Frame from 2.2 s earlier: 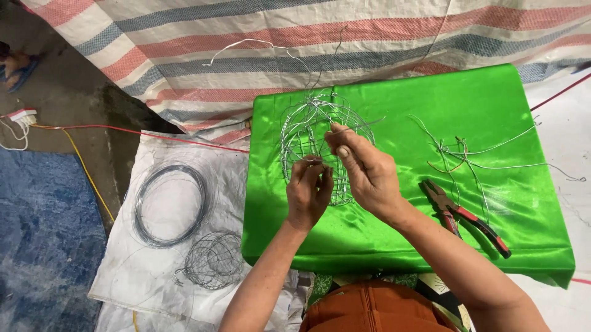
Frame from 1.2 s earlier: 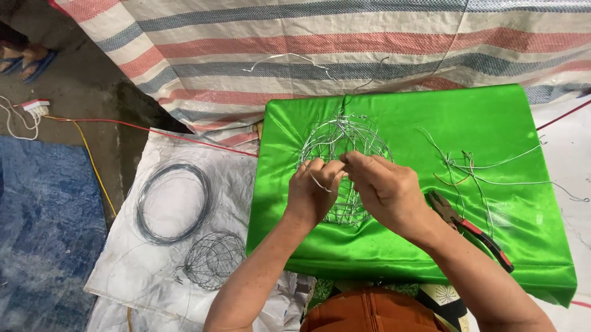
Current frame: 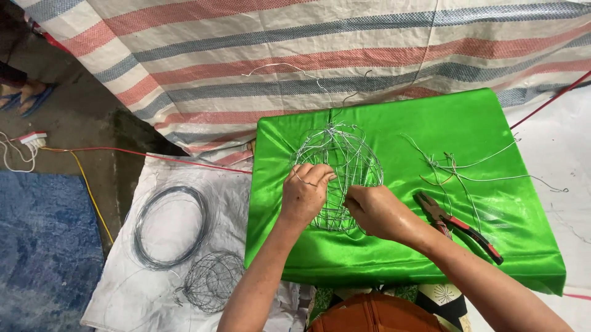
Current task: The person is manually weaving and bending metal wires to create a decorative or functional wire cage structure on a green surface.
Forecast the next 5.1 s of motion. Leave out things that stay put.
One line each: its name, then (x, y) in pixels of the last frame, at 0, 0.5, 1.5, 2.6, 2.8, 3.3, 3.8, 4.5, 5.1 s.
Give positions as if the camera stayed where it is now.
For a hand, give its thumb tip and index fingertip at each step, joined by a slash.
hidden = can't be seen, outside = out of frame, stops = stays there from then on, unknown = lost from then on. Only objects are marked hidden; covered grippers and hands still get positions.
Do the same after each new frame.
large silver wire cage: (337, 176) (337, 178) (335, 175) (327, 166) (328, 166) (326, 164) (325, 166) (359, 170) (358, 165)
left hand: (334, 174)/(331, 175) (333, 172)/(327, 176) (335, 173)/(336, 164) (367, 223)/(338, 162) (365, 224)/(340, 162) (356, 203)/(348, 158) (348, 181)/(330, 175) (365, 177)/(356, 175) (362, 173)/(358, 156)
right hand: (350, 205)/(350, 208) (349, 218)/(353, 219) (339, 188)/(337, 184) (341, 150)/(339, 150) (340, 150)/(338, 152) (351, 135)/(352, 128) (351, 134)/(350, 132) (403, 61)/(396, 71) (372, 196)/(374, 186)

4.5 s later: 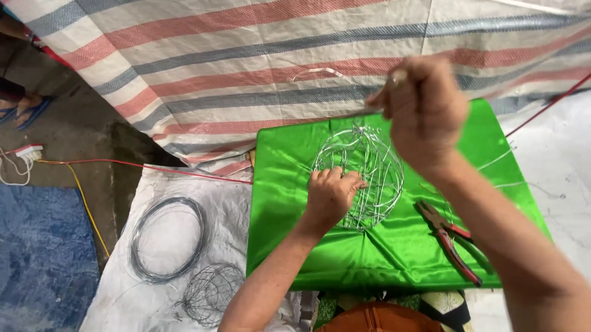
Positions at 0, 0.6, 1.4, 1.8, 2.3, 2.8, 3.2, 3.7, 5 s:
large silver wire cage: (358, 178) (357, 173) (359, 170) (357, 172) (348, 171) (338, 172) (336, 173) (336, 173) (341, 172)
left hand: (364, 184)/(355, 182) (362, 181)/(357, 163) (371, 204)/(374, 197) (363, 202)/(363, 198) (361, 199)/(361, 192) (355, 199)/(357, 198) (355, 197)/(354, 194) (357, 199)/(357, 195) (364, 203)/(370, 197)
right hand: (399, 70)/(393, 80) (372, 204)/(374, 193) (378, 202)/(373, 194) (378, 201)/(372, 199) (372, 204)/(368, 199) (342, 194)/(350, 173) (361, 183)/(352, 174) (344, 174)/(342, 172) (363, 134)/(358, 131)

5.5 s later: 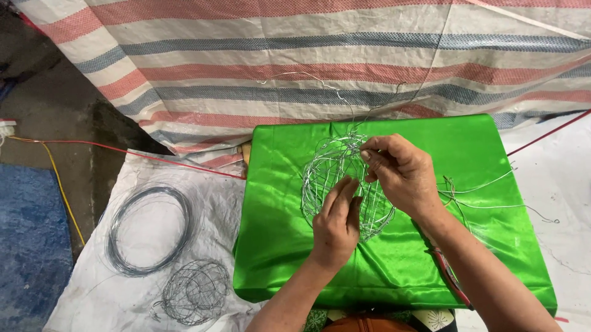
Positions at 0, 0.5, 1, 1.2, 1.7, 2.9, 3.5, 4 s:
large silver wire cage: (349, 186) (344, 180) (347, 193) (353, 197) (353, 207) (343, 190) stops
left hand: (357, 196)/(359, 182) (365, 202)/(363, 199) (360, 202)/(357, 198) (358, 197)/(350, 188) (348, 193)/(357, 193) (360, 215)/(357, 206) (350, 222)/(350, 210) (363, 224)/(352, 205)
right hand: (365, 153)/(364, 150) (353, 162)/(349, 164) (375, 171)/(370, 171) (378, 192)/(372, 192) (400, 221)/(392, 225) (368, 223)/(365, 215) (366, 226)/(364, 224) (377, 228)/(374, 214)

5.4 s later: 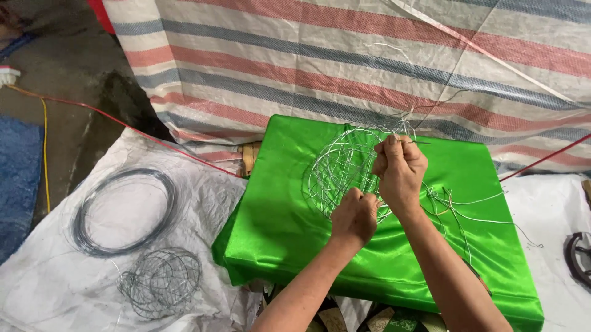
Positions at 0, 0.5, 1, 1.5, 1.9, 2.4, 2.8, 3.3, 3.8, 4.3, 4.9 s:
large silver wire cage: (354, 174) (356, 174) (362, 171) (371, 167) (371, 167) (364, 165) (362, 165) (360, 166) (354, 165) stops
left hand: (379, 204)/(373, 209) (383, 200)/(375, 209) (386, 196)/(382, 188) (365, 176)/(371, 169) (370, 168)/(378, 170) (368, 170)/(373, 169) (360, 166)/(365, 166) (357, 168)/(363, 169) (357, 167)/(362, 164) (316, 180)/(316, 175) (328, 199)/(321, 192)
right hand: (395, 135)/(379, 148) (424, 131)/(419, 150) (387, 124)/(376, 131) (369, 201)/(369, 186) (374, 196)/(376, 183) (367, 198)/(372, 203) (364, 193)/(363, 192) (349, 193)/(354, 194) (351, 192)/(355, 197) (376, 209)/(376, 204) (349, 216)/(349, 207)

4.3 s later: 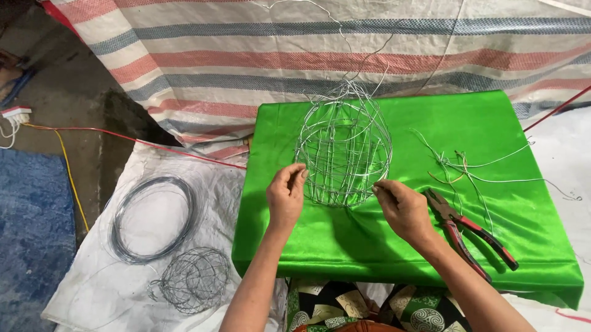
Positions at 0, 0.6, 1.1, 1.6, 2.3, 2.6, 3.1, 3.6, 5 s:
left hand: (305, 172)/(304, 167) (323, 189)/(314, 182) (320, 181)/(318, 180) (316, 183)/(312, 175) (316, 182)/(314, 174) (316, 182)/(314, 173) (322, 180)/(319, 170) (341, 167)/(343, 154) (356, 165)/(347, 143)
right hand: (376, 191)/(375, 185) (349, 202)/(348, 193) (339, 194)/(341, 193) (343, 197)/(348, 182) (332, 178)/(335, 178) (339, 179)/(338, 175) (357, 180)/(356, 160) (416, 73)/(380, 55) (390, 97)/(394, 99)

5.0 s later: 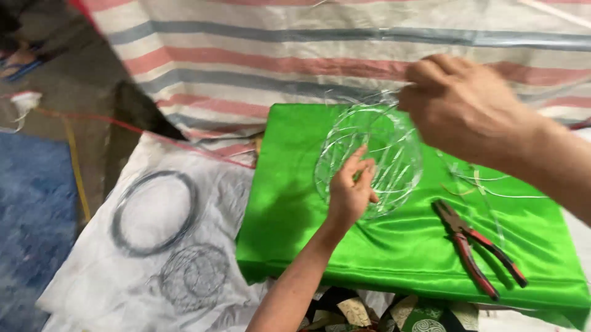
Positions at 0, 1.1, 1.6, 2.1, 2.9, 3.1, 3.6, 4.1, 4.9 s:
large silver wire cage: (368, 160) (400, 167) (404, 164) (396, 164) (392, 163) (389, 163) (385, 156) (379, 155) (380, 154)
left hand: (372, 170)/(364, 147) (382, 155)/(382, 151) (377, 157)/(381, 148) (389, 223)/(377, 199) (339, 186)/(338, 179) (352, 212)/(352, 207) (361, 213)/(357, 202) (371, 213)/(369, 207) (367, 206)/(370, 209)
right hand: (415, 105)/(419, 107) (404, 129)/(411, 131) (493, 131)/(498, 120) (446, 193)/(439, 186) (430, 194)/(431, 187) (428, 209)/(428, 204) (385, 213)/(379, 204) (384, 207)/(380, 206) (378, 221)/(375, 217)

